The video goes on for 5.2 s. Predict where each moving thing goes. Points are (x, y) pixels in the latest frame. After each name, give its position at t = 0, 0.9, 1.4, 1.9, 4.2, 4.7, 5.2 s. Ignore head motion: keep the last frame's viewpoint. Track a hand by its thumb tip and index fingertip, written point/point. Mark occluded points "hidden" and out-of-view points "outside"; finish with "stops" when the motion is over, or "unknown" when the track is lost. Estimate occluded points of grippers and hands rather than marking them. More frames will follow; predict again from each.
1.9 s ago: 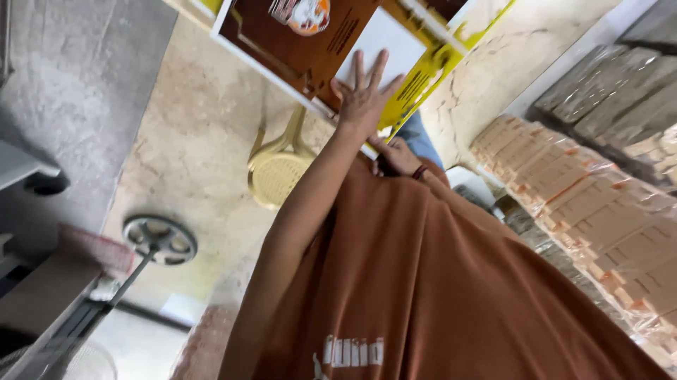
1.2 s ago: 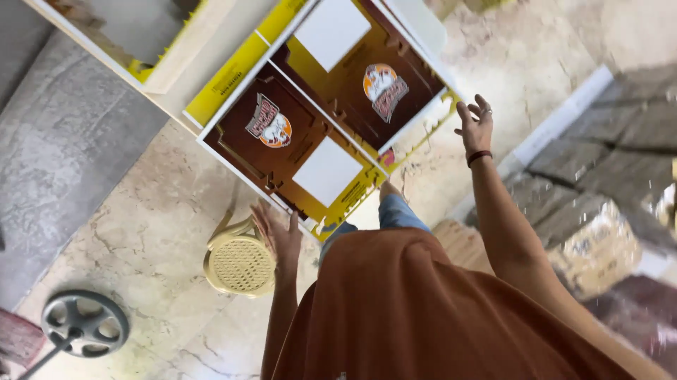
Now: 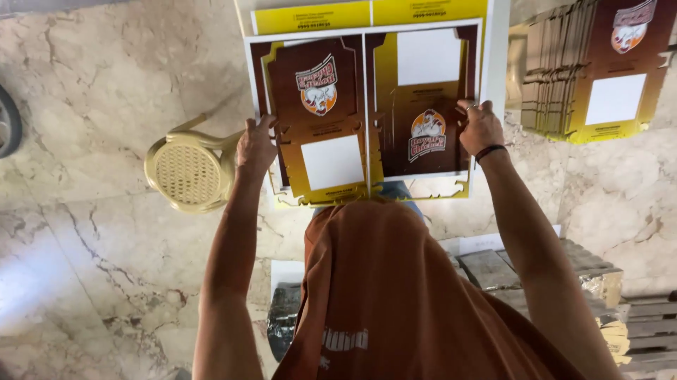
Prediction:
die-cut cardboard waste frame: (366, 116) (419, 85) outside outside outside outside outside
left hand: (269, 141)/(275, 121) (291, 102)/(301, 78) outside outside outside outside unknown
right hand: (471, 123)/(459, 102) (563, 57)/(545, 32) outside outside outside unknown

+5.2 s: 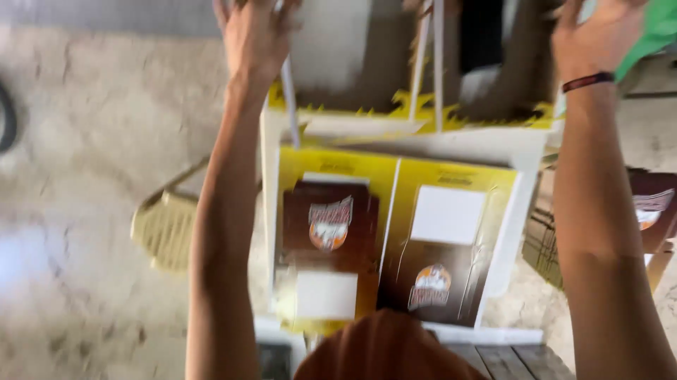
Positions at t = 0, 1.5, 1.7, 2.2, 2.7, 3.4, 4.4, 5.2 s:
die-cut cardboard waste frame: (425, 34) outside outside (425, 13) (430, 22) (431, 18) outside outside
right hand: outside outside/(668, 1) outside/(650, 10) (511, 27)/(512, 10) (483, 31)/(495, 21) (483, 112)/(486, 112) (557, 98)/(581, 53) (600, 17)/(606, 12)

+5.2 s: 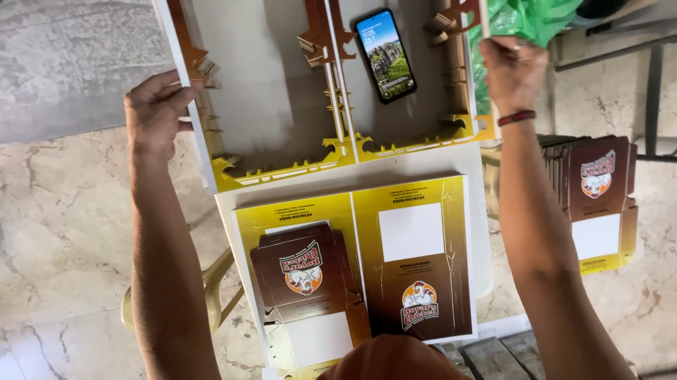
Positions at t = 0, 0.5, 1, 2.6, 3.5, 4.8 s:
die-cut cardboard waste frame: (334, 55) (329, 60) (329, 54) (332, 74) (334, 63) (341, 123)
left hand: (197, 85)/(189, 73) (141, 76)/(131, 49) (184, 87)/(134, 51) (280, 159)/(274, 120) (268, 184)/(269, 188) (249, 271)/(207, 258)
right hand: (481, 42)/(484, 38) (544, 5)/(543, 7) (473, 37)/(474, 56) (442, 116)/(440, 99) (436, 144)/(443, 145) (489, 231)/(516, 206)

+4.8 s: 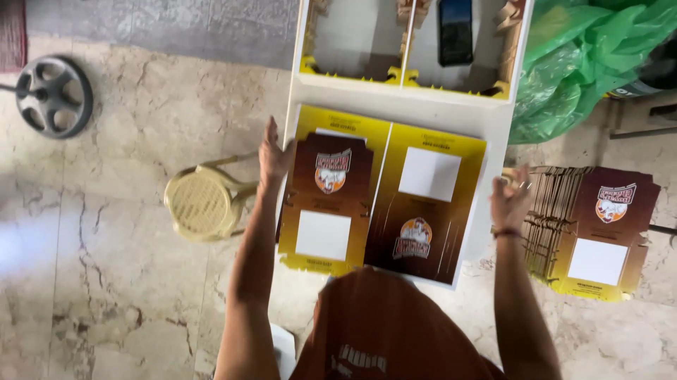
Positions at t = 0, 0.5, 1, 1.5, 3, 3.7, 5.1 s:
brown and yellow cut-out box blanks: (328, 204) (331, 198) (356, 238) (379, 257) (597, 237) stops
left hand: (294, 139)/(270, 116) (309, 233)/(285, 213) (337, 281)/(331, 269) (365, 300)/(362, 292) (362, 313)/(351, 302) (274, 229)/(255, 214) (278, 237)/(273, 210)
right hand: (493, 177)/(523, 165) (402, 277)/(409, 254) (413, 279)/(412, 274) (397, 316)/(400, 310) (493, 317)/(490, 313) (467, 286)/(469, 284) (439, 271)/(450, 278)

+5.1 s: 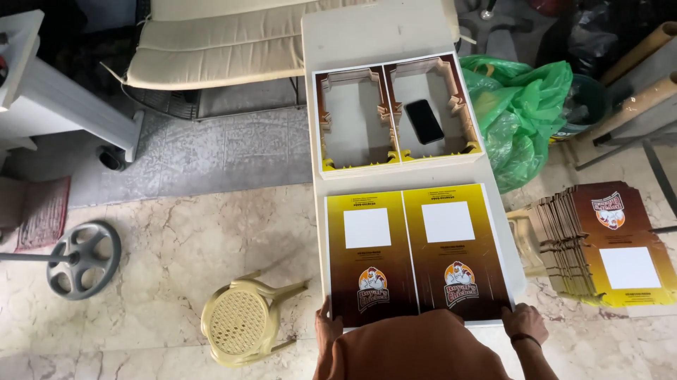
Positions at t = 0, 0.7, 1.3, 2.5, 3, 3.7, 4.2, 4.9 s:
left hand: (337, 318)/(325, 292) (344, 315)/(329, 289) (342, 313)/(327, 288) (353, 310)/(326, 300) (328, 311)/(321, 299) (450, 309)/(440, 276) (487, 316)/(479, 267) (479, 285)/(472, 261)
right hand: (502, 307)/(515, 313) (503, 306)/(517, 309) (504, 304)/(517, 311) (504, 297)/(502, 298) (492, 317)/(496, 322) (493, 324)/(497, 339) (495, 327)/(505, 352) (497, 301)/(504, 315)

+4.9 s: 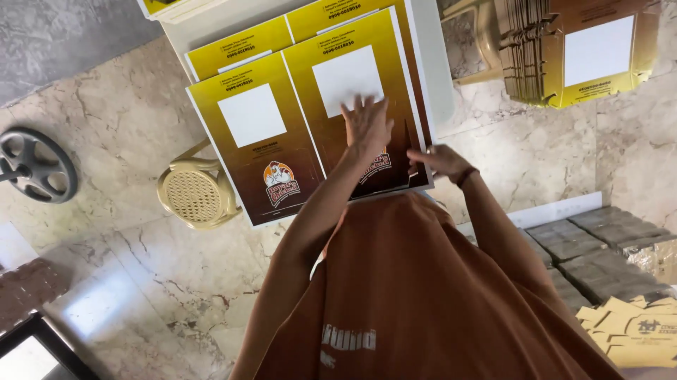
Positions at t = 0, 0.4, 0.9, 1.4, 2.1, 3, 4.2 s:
brown and yellow two-panel printed sheets: (304, 120) (303, 121) (303, 117) (300, 124) (305, 122) (312, 132) (315, 140)
left hand: (392, 126)/(386, 97) (370, 109)/(384, 58) (391, 111)/(382, 61) (385, 113)/(380, 62) (354, 143)/(359, 113) (344, 161)/(358, 120) (322, 192)/(312, 149)
right hand: (399, 149)/(419, 153) (408, 105)/(399, 126) (411, 92)/(402, 117) (401, 85)/(401, 103) (453, 154)/(453, 163) (335, 197)/(341, 220) (315, 207)/(319, 211)

